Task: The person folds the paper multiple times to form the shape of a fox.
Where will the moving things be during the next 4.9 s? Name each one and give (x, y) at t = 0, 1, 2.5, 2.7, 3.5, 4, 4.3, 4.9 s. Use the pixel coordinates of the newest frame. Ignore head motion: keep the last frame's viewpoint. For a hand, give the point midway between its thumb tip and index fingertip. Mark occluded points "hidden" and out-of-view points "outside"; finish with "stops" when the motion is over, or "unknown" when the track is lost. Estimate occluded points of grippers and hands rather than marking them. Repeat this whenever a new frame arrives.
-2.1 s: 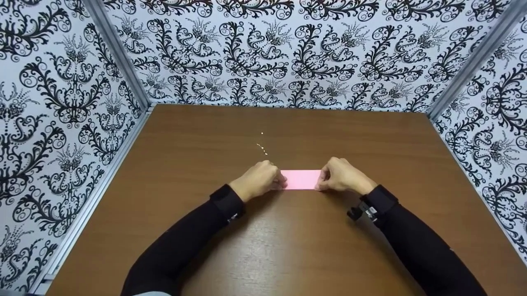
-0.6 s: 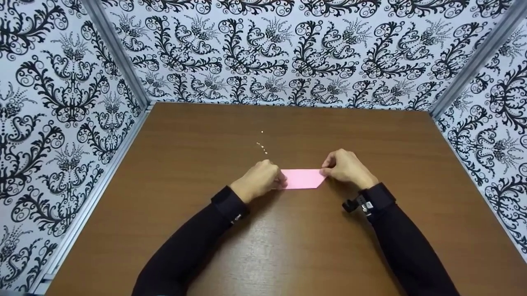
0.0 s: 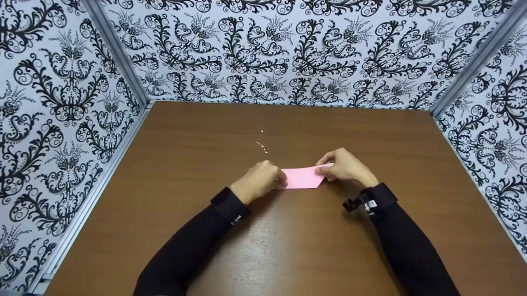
pink origami paper: (296, 178) (298, 174) (296, 151) (297, 148) (303, 151) stops
left hand: (287, 189) (290, 173) (292, 151) (292, 148) (298, 155) (301, 158) stops
right hand: (318, 173) (317, 168) (313, 150) (309, 152) (313, 147) (313, 147) (315, 143) (316, 143)

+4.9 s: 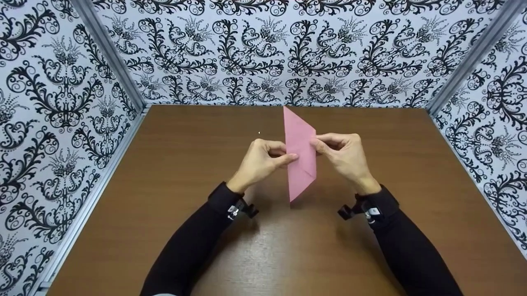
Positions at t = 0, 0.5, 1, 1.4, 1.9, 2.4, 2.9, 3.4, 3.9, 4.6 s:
pink origami paper: (301, 155) (297, 148) (291, 141) (285, 138) (287, 135) (285, 137) (284, 143) (287, 156) (286, 170) (286, 175)
left hand: (299, 159) (295, 152) (289, 145) (284, 140) (283, 139) (282, 140) (282, 144) (285, 156) (289, 169) (285, 172)
right hand: (312, 143) (308, 147) (300, 154) (297, 159) (298, 158) (297, 157) (305, 146) (311, 139) (309, 146) (311, 162)

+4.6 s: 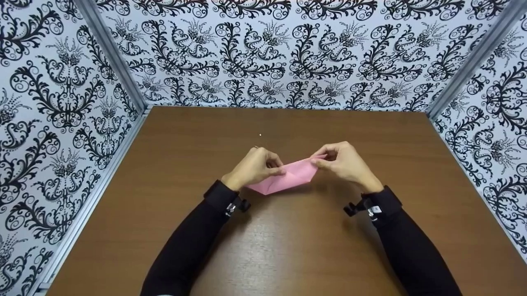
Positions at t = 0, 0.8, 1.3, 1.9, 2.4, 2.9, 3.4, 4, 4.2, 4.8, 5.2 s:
left hand: (286, 175) (286, 175) (292, 185) (291, 189) (291, 190) (291, 189) (292, 190) (291, 191) (289, 191) (291, 190) (291, 181)
right hand: (313, 164) (321, 175) (324, 175) (325, 175) (326, 174) (322, 173) (314, 184) (303, 193) (301, 195) (300, 199) (298, 199)

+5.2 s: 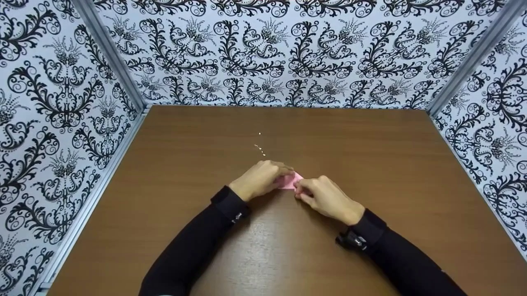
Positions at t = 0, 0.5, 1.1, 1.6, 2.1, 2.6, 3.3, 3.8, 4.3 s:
right hand: (298, 197) (298, 198) (298, 198) (307, 177) (300, 176) (301, 177) (312, 186) (320, 192) (320, 192)

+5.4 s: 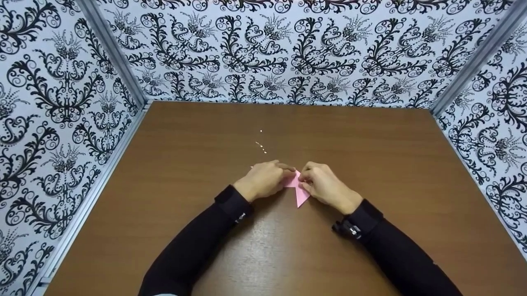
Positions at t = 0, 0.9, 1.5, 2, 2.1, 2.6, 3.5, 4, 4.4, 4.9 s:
left hand: (292, 181) (278, 172) (265, 173) (266, 174) (266, 175) (266, 176) (268, 172) (271, 170) (273, 170) (278, 176)

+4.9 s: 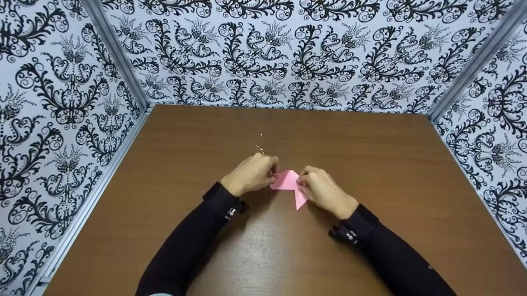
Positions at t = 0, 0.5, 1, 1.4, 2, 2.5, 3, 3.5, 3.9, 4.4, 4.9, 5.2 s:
left hand: (277, 178) (286, 186) (290, 194) (290, 198) (291, 202) (290, 204) (289, 204) (286, 192) (290, 183) (288, 182) (285, 182) (281, 187)

